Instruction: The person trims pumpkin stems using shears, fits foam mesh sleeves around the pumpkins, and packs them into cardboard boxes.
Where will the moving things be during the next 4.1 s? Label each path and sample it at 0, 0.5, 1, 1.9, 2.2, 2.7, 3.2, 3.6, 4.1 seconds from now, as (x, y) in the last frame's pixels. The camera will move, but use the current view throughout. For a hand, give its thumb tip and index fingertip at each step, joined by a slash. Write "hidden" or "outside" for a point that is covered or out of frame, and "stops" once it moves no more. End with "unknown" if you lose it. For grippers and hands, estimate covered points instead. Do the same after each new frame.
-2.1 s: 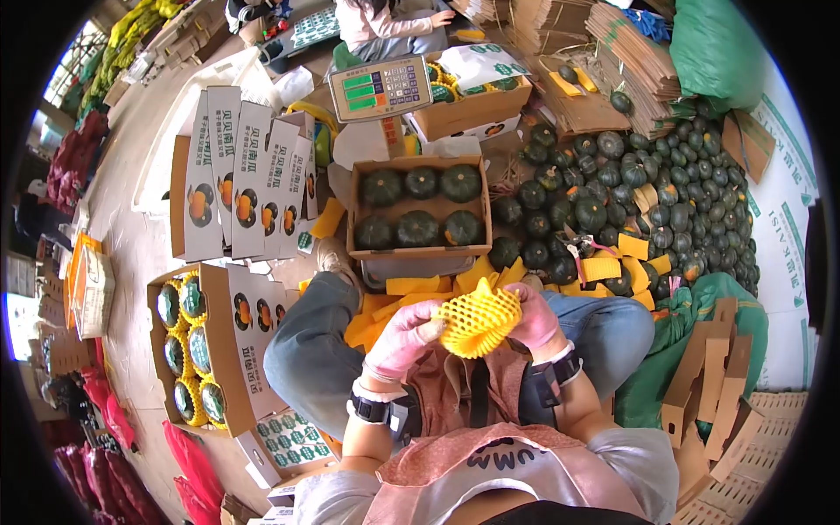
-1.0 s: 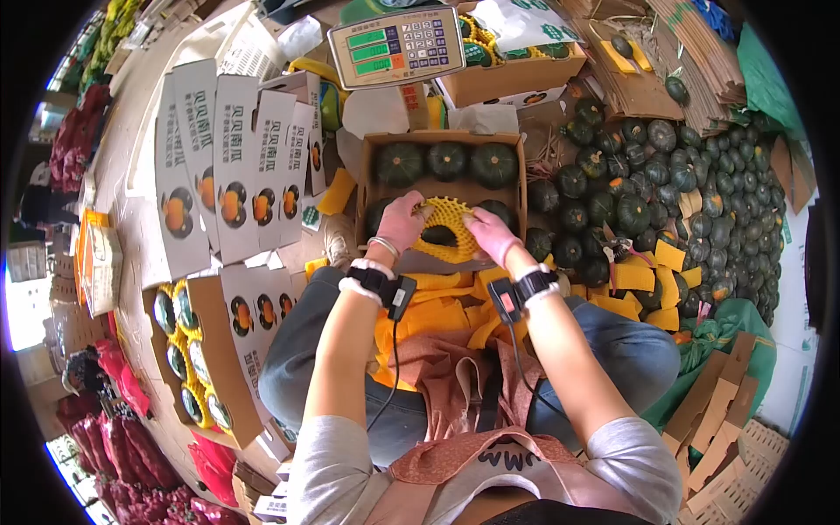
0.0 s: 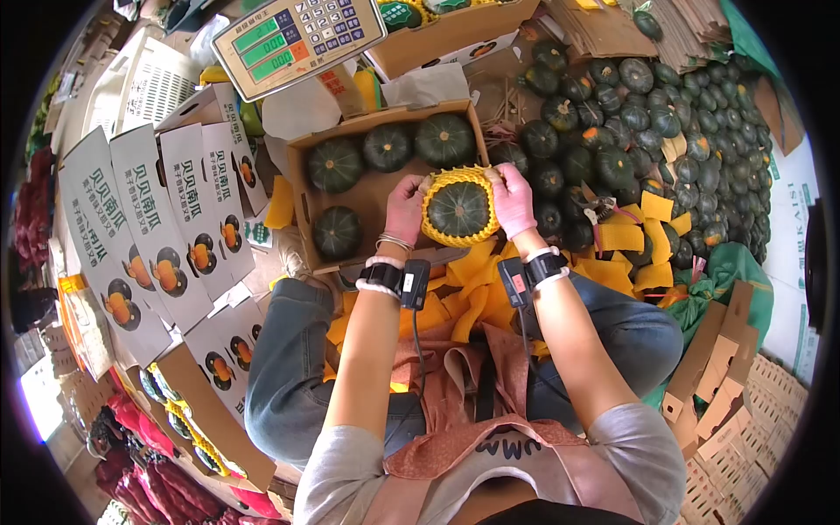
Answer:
dark green pumpkin: (459, 209) (456, 195) (461, 188) (397, 212) stops
yellow foam mesh sleeve: (459, 206) (455, 191) (462, 187) (404, 211) (392, 209) stops
yellow foam mesh sleeve: hidden hidden hidden hidden (462, 270) (469, 326) (456, 330) (471, 368) (433, 399)
left hand: (426, 179)/(429, 183) (454, 218)/(436, 182) (458, 227)/(444, 161) (406, 205)/(397, 183) (447, 306)/(442, 300) (466, 350)/(466, 343) (438, 368)/(443, 350) (464, 397)/(466, 382) (395, 387)/(413, 379)
right hand: (487, 171)/(491, 173) (481, 201)/(485, 177) (487, 203)/(486, 164) (472, 283)/(486, 266) (473, 265)/(468, 260) (502, 341)/(486, 342) (480, 328)/(478, 315) (483, 385)/(470, 364) (457, 420)/(434, 407)

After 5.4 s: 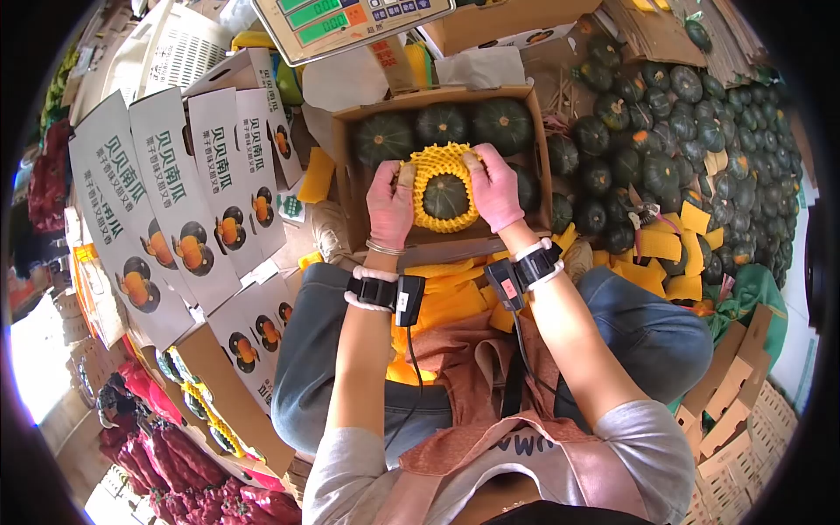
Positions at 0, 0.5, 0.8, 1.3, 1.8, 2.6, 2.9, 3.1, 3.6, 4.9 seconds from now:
dark green pumpkin: (445, 196) (437, 198) (432, 200) (388, 205) (380, 206) stops
dark green pumpkin: (385, 140) (385, 140) (385, 140) (385, 140) (386, 131) (480, 186) stops
yellow foam mesh sleeve: (444, 186) (436, 194) (431, 199) (388, 205) (380, 207) stops
yellow foam mesh sleeve: hidden hidden hidden hidden hidden (551, 349) (533, 318) (533, 332) (537, 358) (507, 240)
left hand: (411, 168)/(408, 167) (397, 182)/(392, 170) (412, 181)/(404, 160) (396, 185)/(382, 160) (406, 164)/(374, 110) (552, 388)/(552, 370) (526, 372)/(525, 356) (512, 395)/(530, 375) (508, 396)/(523, 378) (500, 231)/(492, 215)
right hand: (466, 157)/(471, 155) (483, 164)/(485, 154) (465, 186)/(462, 175) (411, 217)/(402, 217) (542, 282)/(550, 283) (584, 381)/(565, 365) (545, 353)/(570, 335) (562, 330)/(555, 329) (549, 376)/(532, 356) (538, 225)/(526, 219)

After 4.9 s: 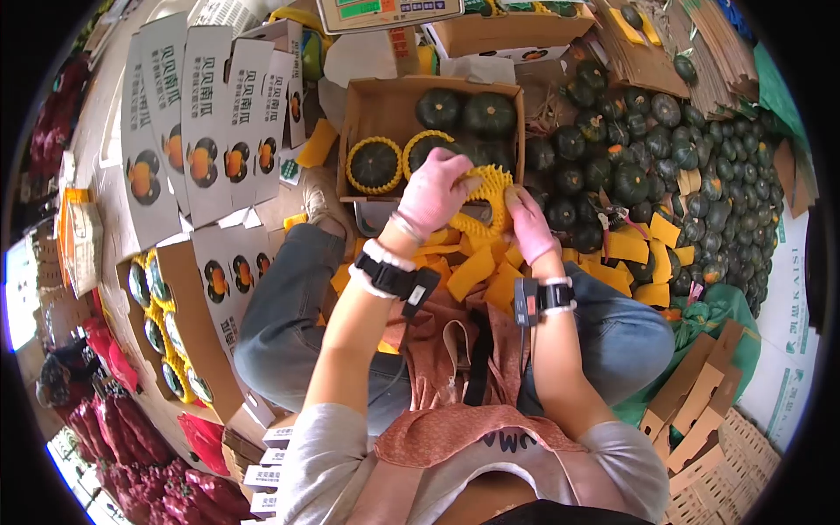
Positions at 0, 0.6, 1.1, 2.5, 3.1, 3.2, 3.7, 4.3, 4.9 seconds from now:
dark green pumpkin: (469, 157) (425, 166) (438, 166) (382, 90) (384, 114) stops
dark green pumpkin: (440, 109) (440, 109) (440, 109) (440, 109) (436, 107) (435, 110) (472, 175) (475, 183) (475, 183)
yellow foam mesh sleeve: (480, 203) (424, 157) (437, 165) (379, 84) (384, 115) stops
yellow foam mesh sleeve: hidden hidden hidden hidden hidden hidden hidden (479, 290) (476, 318)
left hand: (475, 182)/(469, 168) (397, 141)/(394, 137) (395, 129)/(386, 127) (336, 158)/(324, 144) (324, 204)/(321, 197) (342, 219)/(334, 215) (404, 247)/(391, 236) (481, 315)/(465, 307) (445, 326)/(464, 310)
right hand: (509, 188)/(499, 188) (442, 134)/(447, 131) (467, 126)/(480, 129) (357, 106)/(392, 62) (425, 118)/(431, 93) (427, 125)/(427, 94) (457, 190)/(473, 150) (485, 310)/(493, 285) (491, 309)/(487, 290)

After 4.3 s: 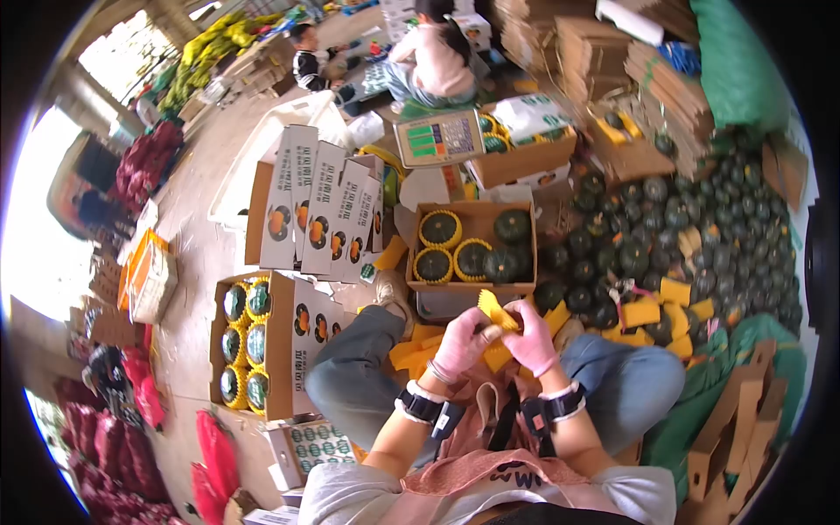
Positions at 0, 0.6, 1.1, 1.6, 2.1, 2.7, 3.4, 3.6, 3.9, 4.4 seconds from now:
dark green pumpkin: (501, 265) (501, 265) (501, 265) (501, 265) (501, 265) (474, 253) (472, 253) (474, 245) (478, 204) (475, 228)
yellow foam mesh sleeve: (496, 312) (497, 335) (502, 332) (508, 354) (502, 274) (476, 258) (473, 254) (476, 248) (476, 202) (471, 230)
left hand: (499, 329)/(487, 327) (471, 327)/(485, 320) (496, 333)/(491, 323) (484, 333)/(505, 350) (489, 255)/(488, 251) (454, 238)/(451, 240) (477, 273)/(465, 235) (478, 262)/(465, 227) (463, 230)/(455, 211) (423, 222)/(412, 212)
right hand: (502, 328)/(506, 309) (510, 337)/(506, 323) (501, 330)/(500, 319) (536, 334)/(520, 329) (511, 263)/(512, 264) (493, 238)/(495, 238) (492, 258)/(485, 240) (481, 254)/(494, 226) (467, 216)/(487, 188) (467, 242)/(469, 217)

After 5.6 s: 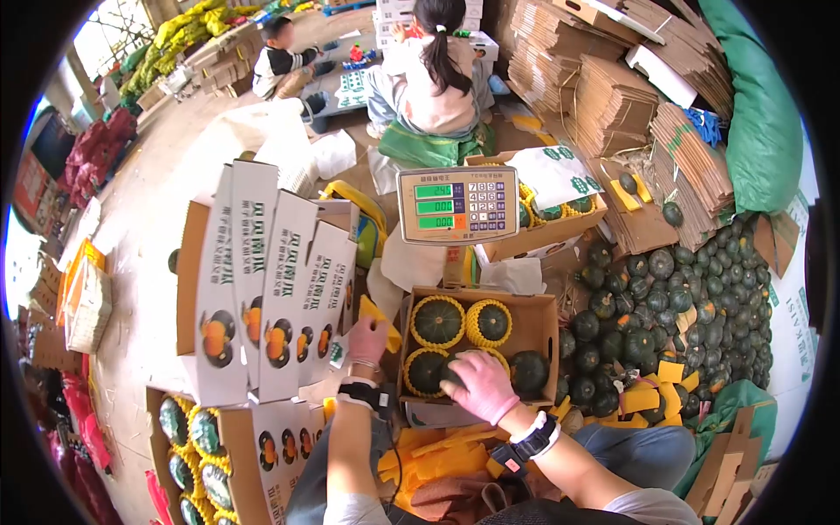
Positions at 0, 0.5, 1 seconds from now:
dark green pumpkin: (462, 377) (476, 387) (476, 387)
yellow foam mesh sleeve: (378, 323) (513, 405) (544, 500)
left hand: (384, 323)/(377, 326) (507, 447)/(498, 427) (539, 520)/(545, 504)
right hand: (446, 387)/(454, 365) (515, 431)/(532, 417) (564, 505)/(557, 494)

